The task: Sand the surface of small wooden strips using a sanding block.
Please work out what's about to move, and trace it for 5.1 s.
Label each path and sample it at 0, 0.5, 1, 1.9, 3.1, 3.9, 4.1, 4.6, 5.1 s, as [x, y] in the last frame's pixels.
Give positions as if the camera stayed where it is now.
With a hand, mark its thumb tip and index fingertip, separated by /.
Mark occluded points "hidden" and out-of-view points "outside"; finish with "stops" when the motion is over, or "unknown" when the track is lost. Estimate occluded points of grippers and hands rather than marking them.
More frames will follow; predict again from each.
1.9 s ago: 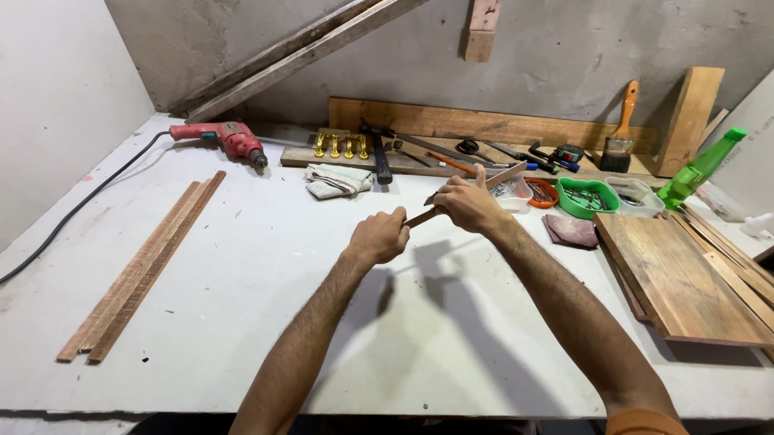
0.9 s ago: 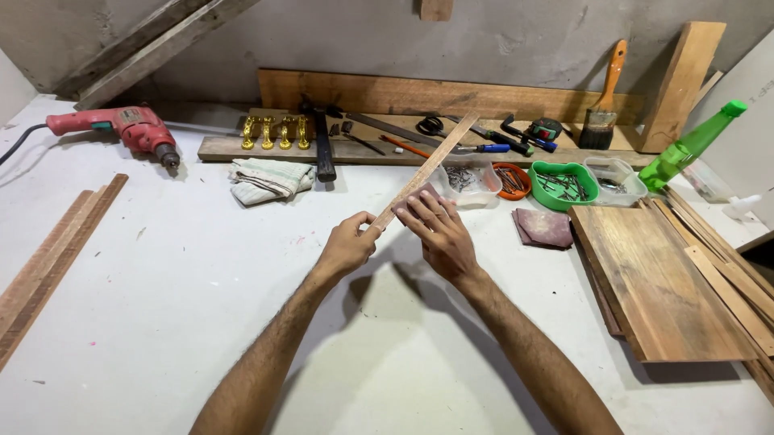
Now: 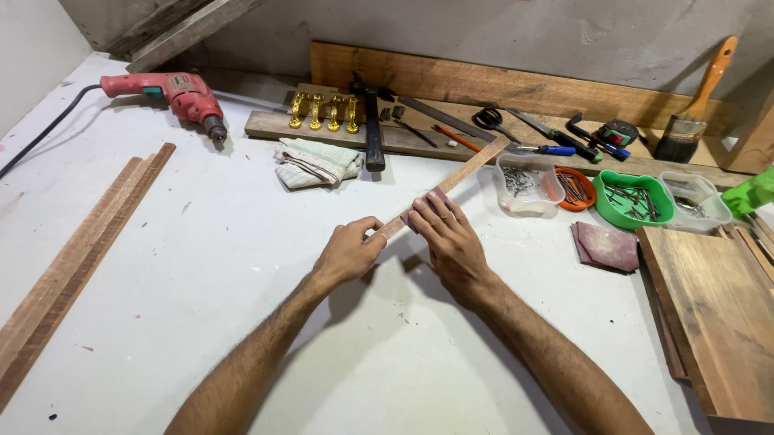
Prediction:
long light wooden strip: [398, 224] [386, 219] [380, 218] [341, 224] [329, 229] [348, 223] [369, 212] [420, 219] [418, 213]
small maroon sandpaper block: [426, 208] [415, 193] [455, 166] [400, 184] [424, 163] [445, 172] [471, 174] [492, 186] [471, 193]
left hand: [380, 237]/[384, 238] [371, 232]/[375, 233] [359, 233]/[362, 233] [319, 244]/[323, 243] [297, 250]/[299, 244] [320, 241]/[321, 241] [352, 228]/[344, 216] [423, 226]/[412, 235] [420, 221]/[417, 226]
right hand: [427, 229]/[411, 213] [411, 221]/[403, 198] [457, 180]/[448, 162] [401, 207]/[391, 183] [427, 177]/[420, 157] [454, 181]/[438, 168] [482, 184]/[466, 169] [501, 199]/[488, 179] [473, 213]/[464, 187]

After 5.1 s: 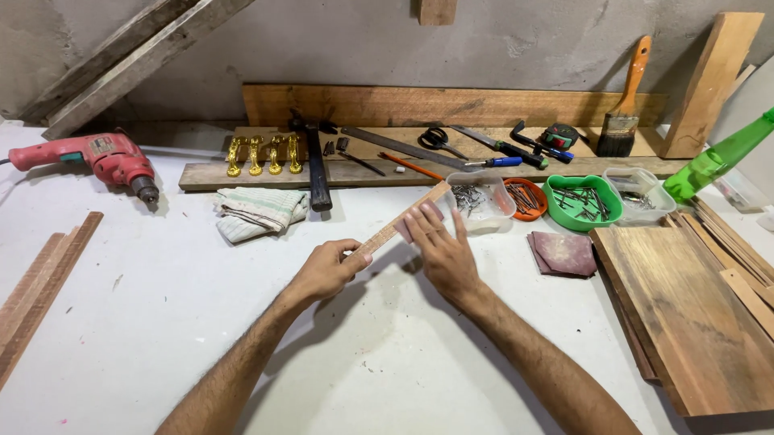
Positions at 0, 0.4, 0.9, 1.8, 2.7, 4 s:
long light wooden strip: [366, 249] [363, 256] [349, 257] [306, 281] [224, 311] outside
small maroon sandpaper block: [414, 225] [410, 227] [430, 204] [386, 210] [416, 226] [416, 226]
left hand: [368, 259]/[368, 262] [365, 266]/[363, 268] [354, 269]/[352, 271] [321, 280]/[317, 288] [253, 308]/[245, 290] outside
right hand: [423, 241]/[409, 217] [410, 246]/[407, 220] [421, 227]/[427, 196] [389, 235]/[375, 210] [322, 268]/[295, 230] [46, 298]/[31, 289]

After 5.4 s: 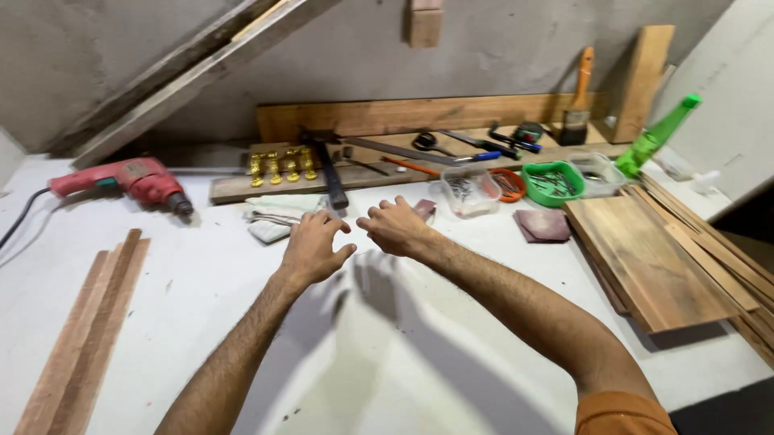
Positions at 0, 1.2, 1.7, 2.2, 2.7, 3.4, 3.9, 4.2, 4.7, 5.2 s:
short wooden strip: [710, 266] [746, 233] [747, 242] [736, 175] [661, 172] [449, 206] [369, 227] [363, 241] [351, 250] [345, 247]
small maroon sandpaper block: [424, 210] [424, 210] [424, 210] [424, 210] [424, 210] [418, 215] [414, 219] [416, 209] [385, 245] [370, 253]
left hand: [353, 248]/[344, 233] [656, 221]/[654, 216] [674, 230]/[669, 222] [693, 216]/[665, 203] [580, 211]/[581, 198] [405, 227]/[407, 225] [358, 253]/[349, 234] [354, 258]/[354, 243] [350, 263]/[355, 255] [357, 264]/[350, 272]
right hand: [373, 233]/[368, 226] [697, 232]/[701, 222] [697, 237]/[705, 236] [685, 184]/[683, 190] [590, 179]/[586, 175] [425, 213]/[426, 214] [413, 227]/[414, 212] [416, 203]/[419, 204] [390, 273]/[378, 255] [375, 269]/[360, 256]

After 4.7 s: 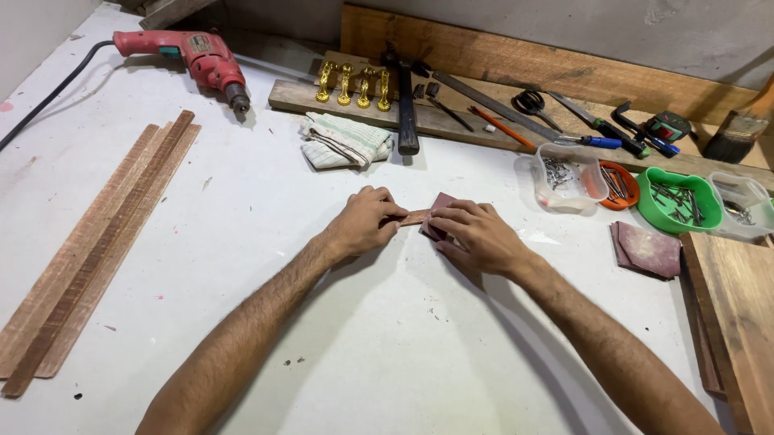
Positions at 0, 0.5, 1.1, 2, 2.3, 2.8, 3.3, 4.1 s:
small maroon sandpaper block: [440, 214] [420, 217] [452, 215] [441, 220] [426, 220] [454, 220] [469, 218] [469, 217]
left hand: [396, 224]/[404, 216] [403, 227]/[393, 232] [403, 224]/[397, 234] [404, 222]/[398, 231] [401, 227]/[403, 228] [403, 227]/[405, 225] [406, 225]/[397, 234] [403, 227]/[401, 227]
right hand: [437, 249]/[430, 224] [421, 239]/[409, 219] [450, 229]/[441, 216] [440, 232]/[431, 215] [427, 230]/[418, 215] [448, 225]/[445, 214] [467, 226]/[460, 212] [474, 229]/[460, 216]

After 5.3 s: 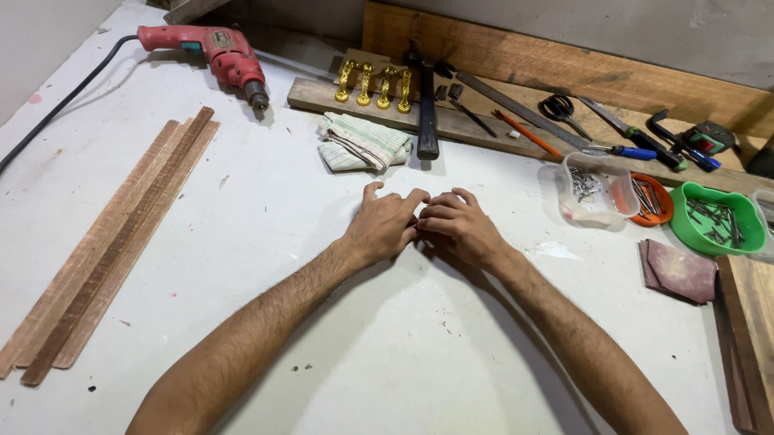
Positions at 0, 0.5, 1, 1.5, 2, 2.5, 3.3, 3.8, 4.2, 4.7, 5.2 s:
short wooden strip: [417, 226] [429, 226] [426, 226] [447, 226] [466, 245] [449, 228] [447, 225] [451, 234] stops
small maroon sandpaper block: [429, 225] [485, 224] [455, 225] [538, 224] [512, 260] [486, 222] [475, 222] [442, 191] [469, 208] [451, 180] [458, 183]
left hand: [417, 230]/[424, 198] [419, 231]/[426, 207] [421, 234]/[423, 207] [434, 237]/[431, 231] [455, 219]/[456, 211] [414, 205]/[428, 196] [408, 198]/[424, 187] [409, 199]/[422, 172] [440, 224]/[430, 177] [443, 227]/[425, 175] [447, 230]/[424, 158]
right hand: [431, 237]/[419, 225] [483, 239]/[476, 227] [456, 238]/[445, 226] [548, 226]/[529, 220] [512, 264]/[499, 255] [470, 251]/[460, 238] [464, 247]/[449, 233] [436, 194]/[428, 181] [452, 229]/[442, 215] [439, 197]/[429, 179] [438, 207]/[433, 188]

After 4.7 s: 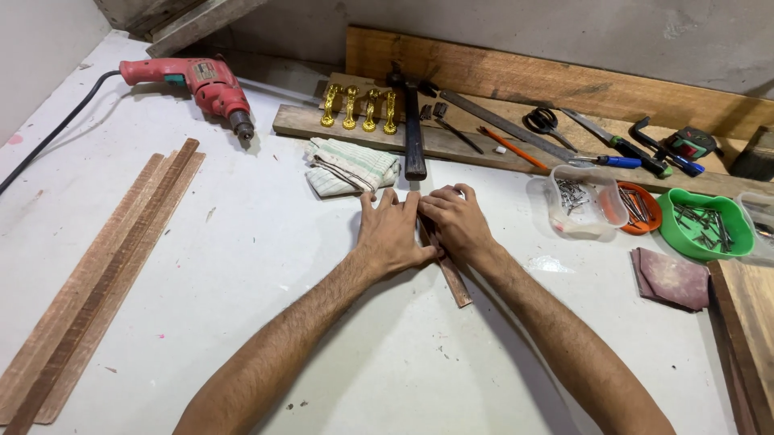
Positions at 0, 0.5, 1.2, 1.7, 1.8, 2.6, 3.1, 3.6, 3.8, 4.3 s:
small maroon sandpaper block: [440, 202] [447, 204] [449, 209] [436, 187] [438, 190] [436, 193] [448, 197] [456, 211] stops
left hand: [435, 251]/[414, 199] [439, 253]/[412, 182] [430, 252]/[415, 186] stops
right hand: [429, 219]/[419, 202] [430, 229]/[423, 210] [433, 237]/[425, 215] [428, 213]/[415, 194] [429, 222]/[417, 202] [425, 210]/[417, 193] [437, 234]/[425, 204] [442, 239]/[431, 220] [444, 245]/[433, 221] [453, 247]/[431, 220]

